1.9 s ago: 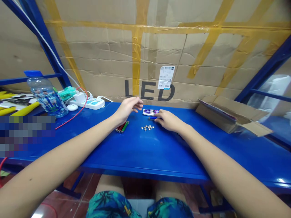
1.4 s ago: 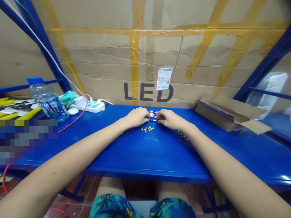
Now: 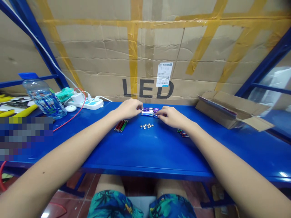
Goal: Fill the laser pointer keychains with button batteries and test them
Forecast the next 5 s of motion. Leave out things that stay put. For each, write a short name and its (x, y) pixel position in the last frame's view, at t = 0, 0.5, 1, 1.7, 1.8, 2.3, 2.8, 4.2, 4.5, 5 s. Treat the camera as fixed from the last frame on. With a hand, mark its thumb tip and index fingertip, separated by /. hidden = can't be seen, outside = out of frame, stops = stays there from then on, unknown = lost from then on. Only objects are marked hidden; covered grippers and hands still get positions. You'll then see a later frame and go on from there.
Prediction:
green laser pointer keychain: (124, 126) (124, 125) (137, 128) (158, 132) (162, 123) (158, 126) stops
left hand: (141, 112)/(142, 112) (125, 118)/(127, 120) (129, 120)/(130, 121) (141, 125)/(144, 124) (143, 127)/(144, 125) (143, 130)/(145, 130) (140, 127)/(139, 129) (146, 129)/(144, 129) (144, 130)/(143, 131) (155, 123)/(156, 125)
right hand: (159, 116)/(154, 116) (128, 137)/(124, 130) (125, 140)/(123, 135) (165, 134)/(154, 129) (166, 127)/(158, 122) (160, 129)/(156, 127) (159, 130)/(154, 128) (158, 129)/(153, 130) (158, 129)/(153, 129) (157, 128)/(152, 127)

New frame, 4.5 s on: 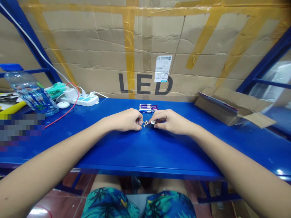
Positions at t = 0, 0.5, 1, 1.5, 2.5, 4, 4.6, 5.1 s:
green laser pointer keychain: (153, 124) (153, 123) (152, 122) (154, 118) (152, 120) (141, 110) (146, 112) (147, 111)
left hand: (140, 127)/(139, 128) (152, 120)/(153, 122) (141, 118)/(143, 118) (138, 122)/(139, 124) (150, 119)/(151, 118) (146, 110)/(145, 110) (146, 113)/(147, 115) (149, 108)/(147, 113)
right hand: (155, 126)/(150, 126) (154, 125)/(149, 124) (154, 125)/(150, 124) (156, 121)/(153, 120) (153, 123)/(150, 124) (147, 108)/(149, 110) (150, 112)/(154, 118) (150, 110)/(156, 116)

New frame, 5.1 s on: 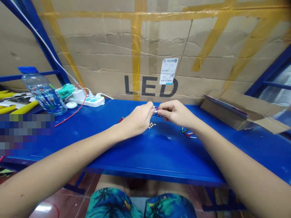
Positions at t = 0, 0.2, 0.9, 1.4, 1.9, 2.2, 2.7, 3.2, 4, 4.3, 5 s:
left hand: (155, 110)/(153, 115) (154, 112)/(152, 118) (156, 117)/(154, 119) (155, 114)/(155, 118) (156, 118)/(155, 121) (154, 114)/(156, 116) (156, 118)/(154, 121) (156, 120)/(155, 123) (158, 121)/(158, 119) (158, 119)/(158, 118) (156, 119)/(155, 121)
right hand: (157, 112)/(162, 118) (157, 115)/(162, 121) (156, 118)/(161, 120) (158, 115)/(166, 119) (158, 118)/(162, 120) (158, 115)/(164, 119) (157, 117)/(164, 121) (159, 121)/(162, 123) (158, 118)/(163, 124) stops

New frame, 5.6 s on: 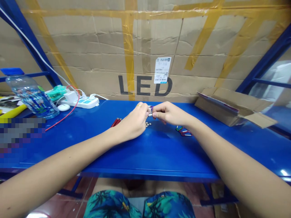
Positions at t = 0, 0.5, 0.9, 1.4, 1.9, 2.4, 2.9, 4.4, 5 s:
green laser pointer keychain: (149, 114) (148, 118) (148, 117) (148, 116) (147, 114) (144, 115) stops
green carabiner clip: (179, 128) (179, 128) (179, 128) (179, 128) (179, 128) (179, 128) (178, 128) (152, 112) (153, 112)
left hand: (147, 113)/(150, 117) (151, 118)/(150, 123) (151, 117)/(151, 120) (150, 117)/(150, 119) (150, 116)/(150, 117) (148, 115)/(148, 112) (147, 114)/(148, 111) (150, 116)/(148, 113) (148, 115)/(147, 115)
right hand: (152, 115)/(159, 119) (152, 117)/(159, 122) (152, 117)/(159, 120) (151, 117)/(159, 120) (150, 116)/(156, 119) (160, 113)/(165, 117) (172, 129)/(179, 126) (153, 113)/(156, 112) (152, 112)/(154, 115)

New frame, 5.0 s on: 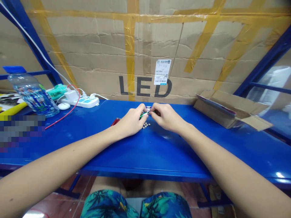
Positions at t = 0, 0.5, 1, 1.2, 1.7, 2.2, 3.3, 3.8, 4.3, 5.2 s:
green laser pointer keychain: (143, 114) (143, 115) (143, 114) (140, 112) (150, 112) (150, 113) (154, 111) (153, 112) (153, 112) (156, 109)
green carabiner clip: (152, 113) (150, 112) (151, 112) (152, 110) (151, 119) (159, 121) (164, 120) (164, 121) hidden hidden
left hand: (147, 115)/(146, 115) (146, 115)/(145, 116) (146, 115)/(146, 114) (145, 113)/(144, 111) (149, 111)/(149, 112) (132, 87)/(148, 99) (135, 91)/(148, 104) stops
right hand: (151, 113)/(153, 115) (150, 113)/(151, 117) (152, 112)/(152, 115) (156, 109)/(156, 110) (153, 115)/(152, 118) (152, 116)/(155, 121) (153, 114)/(152, 117) (153, 114)/(150, 117) (152, 114)/(152, 119) (156, 111)/(153, 114)

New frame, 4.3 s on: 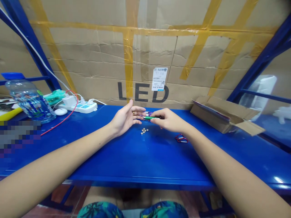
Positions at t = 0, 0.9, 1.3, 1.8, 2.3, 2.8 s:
left hand: (133, 98)/(146, 110) (133, 98)/(145, 110) (132, 98)/(145, 111) (134, 98)/(145, 111) (141, 104)/(146, 112) (142, 118)/(142, 120)

